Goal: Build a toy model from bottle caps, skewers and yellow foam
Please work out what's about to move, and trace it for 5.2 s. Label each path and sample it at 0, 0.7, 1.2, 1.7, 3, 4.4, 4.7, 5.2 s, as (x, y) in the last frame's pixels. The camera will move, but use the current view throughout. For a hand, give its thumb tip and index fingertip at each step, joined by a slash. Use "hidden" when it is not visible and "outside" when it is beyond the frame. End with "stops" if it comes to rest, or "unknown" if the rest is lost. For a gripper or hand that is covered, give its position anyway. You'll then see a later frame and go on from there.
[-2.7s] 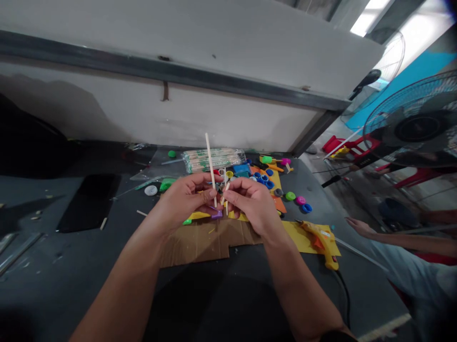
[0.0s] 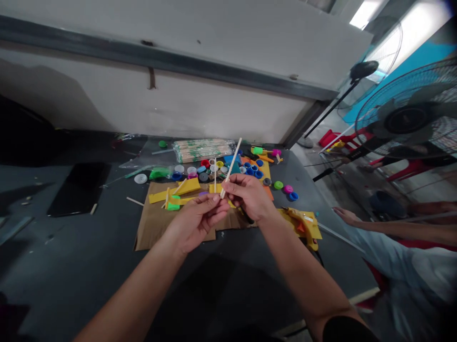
long wooden skewer: (231, 167) (224, 171) (224, 156) (232, 157) (233, 161) (224, 169) (222, 171) (216, 178)
medium wooden skewer: (216, 177) (215, 179) (217, 169) (217, 167) (216, 169) (217, 176) (217, 180) (214, 176)
left hand: (219, 198)/(222, 196) (220, 205)/(218, 210) (220, 190)/(216, 197) (220, 185)/(216, 194) (218, 189)/(214, 197) (212, 207)/(212, 208) (218, 202)/(218, 202) (213, 204)/(212, 210)
right hand: (222, 185)/(226, 187) (213, 197)/(219, 196) (216, 178)/(218, 181) (221, 169)/(222, 175) (221, 171)/(228, 179) (215, 183)/(220, 188) (213, 187)/(217, 191) (209, 192)/(210, 193)

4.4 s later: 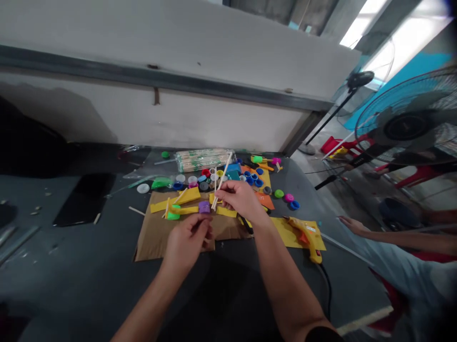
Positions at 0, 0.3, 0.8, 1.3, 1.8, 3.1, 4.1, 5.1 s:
long wooden skewer: (223, 179) (220, 179) (217, 186) (228, 180) (216, 188) (224, 194) (220, 204) (220, 207)
medium wooden skewer: (216, 186) (216, 187) (215, 184) (216, 189) (216, 183) (216, 190) (215, 192) (222, 196)
left hand: (210, 217)/(211, 218) (217, 212)/(216, 211) (211, 214)/(211, 219) (210, 217)/(213, 220) (209, 219)/(211, 223) (212, 222)/(213, 227) (216, 228)/(215, 236) (213, 227)/(213, 238)
right hand: (214, 192)/(218, 197) (212, 197)/(216, 200) (208, 202)/(209, 202) (209, 196)/(212, 198) (203, 203)/(204, 205) (211, 212)/(212, 211) (239, 206)/(241, 195) (231, 180)/(229, 182)

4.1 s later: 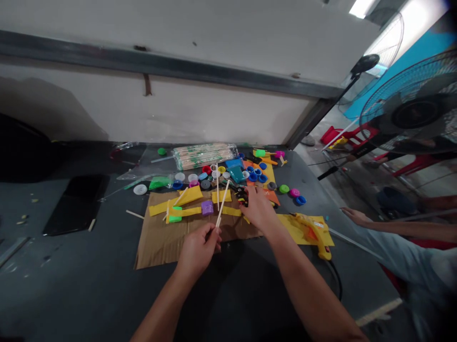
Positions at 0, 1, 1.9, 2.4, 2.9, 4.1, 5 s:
long wooden skewer: (224, 202) (222, 205) (219, 190) (219, 195) stops
medium wooden skewer: (218, 190) (224, 193) (212, 195) (218, 195) (225, 181) stops
short wooden stick piece: hidden hidden (235, 189) (229, 204) hidden hidden hidden
brown cardboard sheet: (201, 226) (201, 226) (201, 226) (201, 226) (201, 226) (209, 259) (208, 242)
left hand: (222, 230)/(221, 237) (219, 229)/(219, 240) (219, 225)/(219, 228) (223, 226)/(223, 232) (141, 232)/(141, 237) (152, 275)/(154, 286) (144, 253)/(140, 263)
right hand: (243, 204)/(245, 192) (234, 177)/(232, 179) (236, 192)/(229, 182) (220, 209)/(224, 209) (232, 175)/(231, 180) (212, 184)/(206, 180) (197, 189)/(196, 190)

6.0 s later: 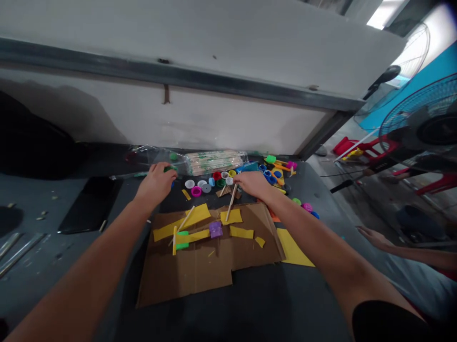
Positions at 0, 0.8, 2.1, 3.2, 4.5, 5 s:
short wooden stick piece: hidden hidden (253, 206) hidden hidden (222, 240)
brown cardboard sheet: (213, 251) (213, 251) (198, 280) (207, 241) stops
clear plastic bag with green piece: (169, 168) (167, 180) stops
left hand: (174, 176)/(178, 177) (164, 201)/(166, 198) (156, 225)/(150, 230) (164, 202)/(159, 207) (225, 243)/(240, 231) (221, 242)/(224, 249)
right hand: (237, 182)/(234, 184) (246, 190)/(240, 182) (246, 211)/(247, 207) (252, 206)/(257, 205) (236, 233)/(239, 225) (225, 182)/(222, 183)

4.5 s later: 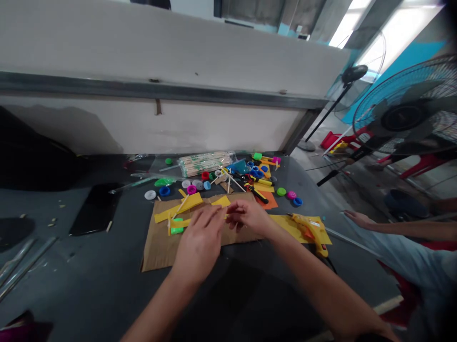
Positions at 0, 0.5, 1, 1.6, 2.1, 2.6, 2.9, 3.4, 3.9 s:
short wooden stick piece: (216, 179) (218, 182) (219, 186) (218, 218) (218, 218) (221, 217) (228, 194) hidden hidden
left hand: (215, 223)/(227, 212) (214, 226)/(218, 233) (210, 222)/(214, 228) (216, 225)/(219, 231) (217, 226)/(217, 234) (217, 228)/(220, 235) (220, 229)/(219, 238) (216, 228)/(217, 237) (211, 223)/(213, 224)
right hand: (226, 217)/(228, 212) (215, 179)/(213, 180) (218, 184)/(217, 183) (218, 217)/(217, 212) (216, 222)/(217, 215) (217, 222)/(219, 217) (224, 194)/(227, 192) (223, 188)/(223, 192) (208, 211)/(203, 213)

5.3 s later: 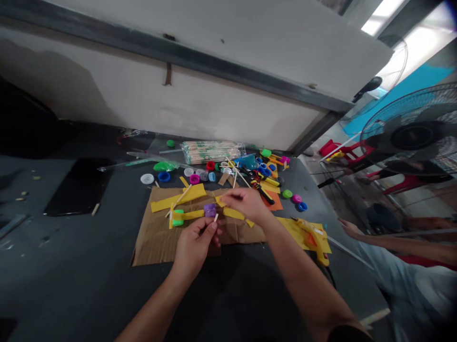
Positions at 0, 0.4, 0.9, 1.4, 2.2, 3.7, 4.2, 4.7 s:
medium wooden skewer: (235, 179) (235, 179) (232, 173) (233, 185) (239, 203) (241, 206) stops
short wooden stick piece: (216, 219) (216, 218) (215, 219) (215, 218) (224, 223) (227, 230) (226, 230) (224, 227)
left hand: (220, 222)/(221, 225) (221, 223)/(222, 226) (220, 223)/(221, 226) (221, 220)/(222, 226) (230, 228)/(229, 231) (231, 229)/(231, 236) (233, 232)/(232, 236) (229, 229)/(226, 240)
right hand: (223, 198)/(222, 201) (235, 176)/(237, 180) (233, 174)/(233, 175) (230, 184)/(233, 187) (233, 210)/(233, 210) (225, 224)/(228, 223) (228, 220)/(230, 222) (224, 219)/(225, 222)

